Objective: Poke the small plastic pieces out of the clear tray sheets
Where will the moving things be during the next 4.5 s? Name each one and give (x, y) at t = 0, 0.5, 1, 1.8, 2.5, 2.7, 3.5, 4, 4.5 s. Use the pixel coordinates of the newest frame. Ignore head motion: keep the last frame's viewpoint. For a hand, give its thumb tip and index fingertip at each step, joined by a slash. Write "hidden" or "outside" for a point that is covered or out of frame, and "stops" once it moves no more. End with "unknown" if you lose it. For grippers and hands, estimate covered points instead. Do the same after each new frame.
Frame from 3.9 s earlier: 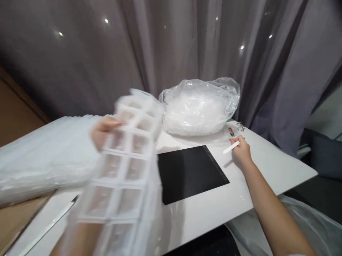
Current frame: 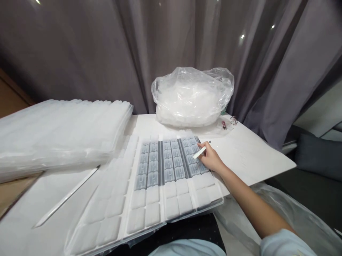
clear plastic tray sheet: (155, 183) (159, 179) (159, 175) (164, 169) stops
white craft knife: (201, 151) (192, 131) (191, 130) (237, 159) (236, 164) (236, 167) (231, 159) (230, 158) (235, 161)
right hand: (198, 154)/(200, 149) (190, 134)/(191, 131) (194, 133)/(192, 128) (219, 161)/(215, 159) (218, 169)/(217, 170) (218, 171)/(216, 172) (213, 159)/(214, 162) (212, 160)/(212, 163) (219, 149)/(215, 149)

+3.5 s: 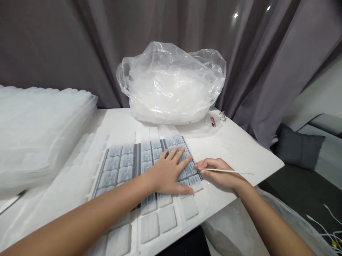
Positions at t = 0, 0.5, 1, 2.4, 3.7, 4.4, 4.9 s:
white craft knife: (223, 171) (222, 169) (228, 173) (214, 153) (203, 142) (206, 141) (202, 148)
left hand: (194, 194)/(192, 156) (194, 195)/(192, 157) (193, 199)/(191, 158) (176, 194)/(190, 162) (170, 209)/(193, 177) stops
right hand: (201, 172)/(202, 175) (199, 172)/(200, 175) (208, 157)/(203, 156) (198, 145)/(195, 146) (183, 145)/(187, 147) (192, 135)/(192, 138) (184, 146)/(184, 150)

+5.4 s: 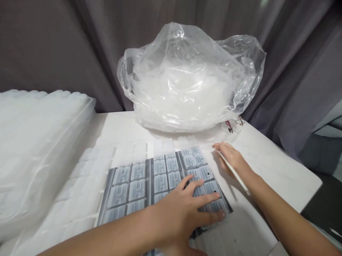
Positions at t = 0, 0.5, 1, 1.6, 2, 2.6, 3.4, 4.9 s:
white craft knife: (233, 171) (235, 157) (234, 159) (241, 155) (228, 149) (222, 161) (233, 155) (233, 167)
left hand: outside/(230, 216) (207, 235)/(212, 224) (208, 247)/(230, 253) outside/(223, 249) outside/(226, 252) outside/(225, 250) (202, 153)/(202, 152) (204, 135)/(198, 143)
right hand: (218, 152)/(213, 153) (210, 161)/(214, 163) (208, 161)/(211, 164) (224, 145)/(223, 147) (205, 148)/(207, 151) (204, 151)/(202, 153) (219, 144)/(215, 145) (211, 153)/(209, 153)

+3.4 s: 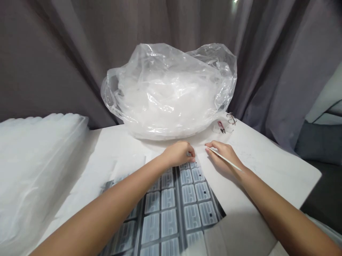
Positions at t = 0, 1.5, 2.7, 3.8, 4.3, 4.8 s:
white craft knife: (223, 158) (220, 171) (230, 156) (208, 149) (217, 150) (210, 163)
left hand: (194, 159)/(194, 158) (192, 141)/(188, 149) (186, 144)/(189, 144) (182, 152)/(183, 153) (184, 159)/(183, 152) (183, 160)/(184, 151)
right hand: (208, 148)/(205, 150) (200, 159)/(197, 159) (205, 148)/(205, 150) (189, 155)/(190, 157) (203, 146)/(202, 147) (190, 160)/(187, 162)

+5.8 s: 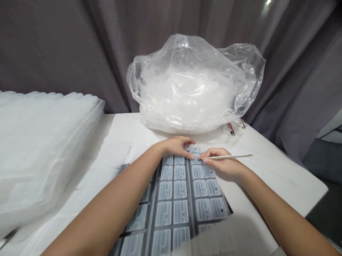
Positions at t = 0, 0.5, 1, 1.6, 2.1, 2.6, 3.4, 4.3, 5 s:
clear plastic tray sheet: (163, 193) (163, 193) (163, 193) (163, 193) (163, 193) (162, 193) (160, 189) (159, 189) (156, 200)
white craft knife: (226, 157) (223, 165) (238, 153) (230, 166) (230, 166) (232, 183) (228, 167) (232, 198) (226, 172)
left hand: (194, 159)/(195, 144) (193, 165)/(196, 144) (194, 166)/(196, 144) (193, 165)/(195, 144) (193, 165)/(194, 144) (192, 163)/(191, 144) (186, 157)/(190, 138) (187, 180)/(197, 144) (185, 205)/(193, 178)
right hand: (203, 161)/(204, 163) (202, 162)/(200, 166) (221, 143)/(222, 145) (206, 172)/(209, 176) (206, 172)/(205, 176) (207, 167)/(202, 167) (204, 177)/(206, 180) (207, 174)/(204, 180) (201, 176)/(202, 178)

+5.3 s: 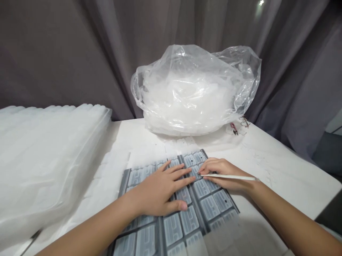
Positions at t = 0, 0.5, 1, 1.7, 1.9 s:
white craft knife: (228, 176) (227, 197) (242, 164) (232, 169) (232, 171)
left hand: (189, 211)/(199, 177) (194, 219)/(202, 184) (193, 204)/(200, 176) stops
right hand: (204, 177)/(204, 181) (208, 167)/(200, 168) (218, 157)/(215, 158) (205, 171)/(206, 174) (206, 172)/(206, 174)

